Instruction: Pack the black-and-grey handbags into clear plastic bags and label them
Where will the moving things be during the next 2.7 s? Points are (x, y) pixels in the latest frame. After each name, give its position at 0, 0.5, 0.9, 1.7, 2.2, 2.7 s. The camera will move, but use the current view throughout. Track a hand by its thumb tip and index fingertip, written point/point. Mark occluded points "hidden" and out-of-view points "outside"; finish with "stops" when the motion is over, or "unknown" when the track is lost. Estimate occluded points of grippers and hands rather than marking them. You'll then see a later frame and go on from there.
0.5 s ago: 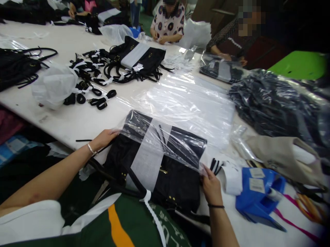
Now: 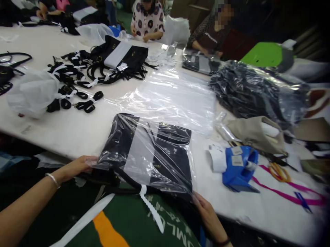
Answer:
black-and-grey handbag: (147, 152) (147, 152) (147, 152) (164, 129) (156, 125) (160, 121)
clear plastic bag: (150, 144) (147, 154) (165, 126) (163, 125) (147, 128) (152, 129)
left hand: (104, 161)/(106, 161) (94, 189)/(97, 189) (114, 143)/(114, 141) (111, 138)/(113, 131) (93, 152)/(94, 140) (100, 167)/(104, 157)
right hand: (193, 191)/(187, 185) (193, 223)/(189, 213) (211, 187)/(211, 181) (145, 141)/(140, 130) (140, 148)/(137, 138) (129, 127)/(128, 118)

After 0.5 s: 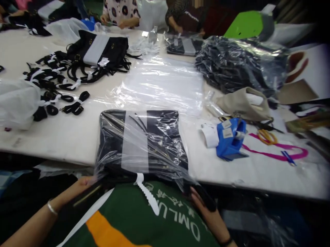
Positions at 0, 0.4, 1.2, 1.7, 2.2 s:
black-and-grey handbag: (140, 144) (140, 144) (154, 117) (146, 115) (150, 111)
clear plastic bag: (142, 144) (155, 114) (152, 113) (135, 118) (141, 118)
left hand: (95, 185)/(99, 185) (108, 139)/(108, 138) (103, 134)/(104, 128) (86, 151)/(86, 139) (97, 163)/(99, 154)
right hand: (192, 195)/(188, 188) (204, 160)/(204, 156) (138, 133)/(131, 123) (135, 140)/(130, 131) (121, 122)/(118, 114)

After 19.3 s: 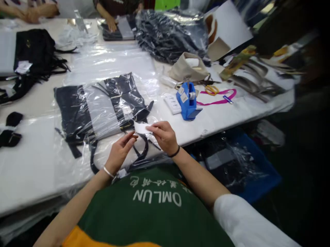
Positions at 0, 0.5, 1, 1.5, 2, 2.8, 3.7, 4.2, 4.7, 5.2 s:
white barcode label: (143, 128) (127, 163) (135, 163) (133, 161) (132, 169) (135, 170) (124, 165) (132, 154) (159, 137) (187, 133)
white label backing paper: hidden hidden hidden hidden hidden hidden (120, 165) (130, 157) (129, 153) (190, 187)
left hand: (129, 144)/(130, 139) (121, 159)/(122, 158) (121, 165)/(126, 163) (129, 165)/(126, 165) (125, 166)/(124, 168) (128, 164)/(126, 169) (115, 154)/(115, 161) (129, 167)/(128, 153) (126, 161)/(126, 156) (179, 184)/(183, 173)
right hand: (156, 128)/(150, 126) (127, 159)/(127, 154) (126, 167)/(127, 162) (133, 159)/(131, 158) (133, 163)/(130, 164) (133, 166)/(132, 163) (130, 179)/(130, 175) (131, 162)/(134, 160) (166, 135)/(165, 136) (201, 136)/(198, 132)

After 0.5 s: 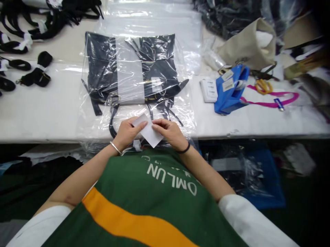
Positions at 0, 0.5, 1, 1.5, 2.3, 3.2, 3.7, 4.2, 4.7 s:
white barcode label: (148, 130) (157, 133) (156, 130) (154, 137) (157, 139) (147, 131) (157, 123) (191, 117) (233, 122)
white label backing paper: hidden hidden hidden hidden hidden (146, 129) (156, 124) (155, 121) (212, 175)
left hand: (148, 124)/(146, 124) (148, 128)/(149, 130) (156, 131)/(150, 131) (153, 130)/(148, 133) (155, 130)/(150, 135) (143, 116)/(139, 124) (155, 133)/(154, 120) (152, 127)/(151, 123) (202, 168)/(208, 159)
right hand: (153, 126)/(152, 122) (151, 133)/(149, 129) (159, 128)/(155, 127) (163, 131)/(155, 131) (160, 134)/(156, 131) (153, 144)/(152, 141) (158, 130)/(158, 130) (207, 115)/(201, 117) (263, 128)/(254, 123)

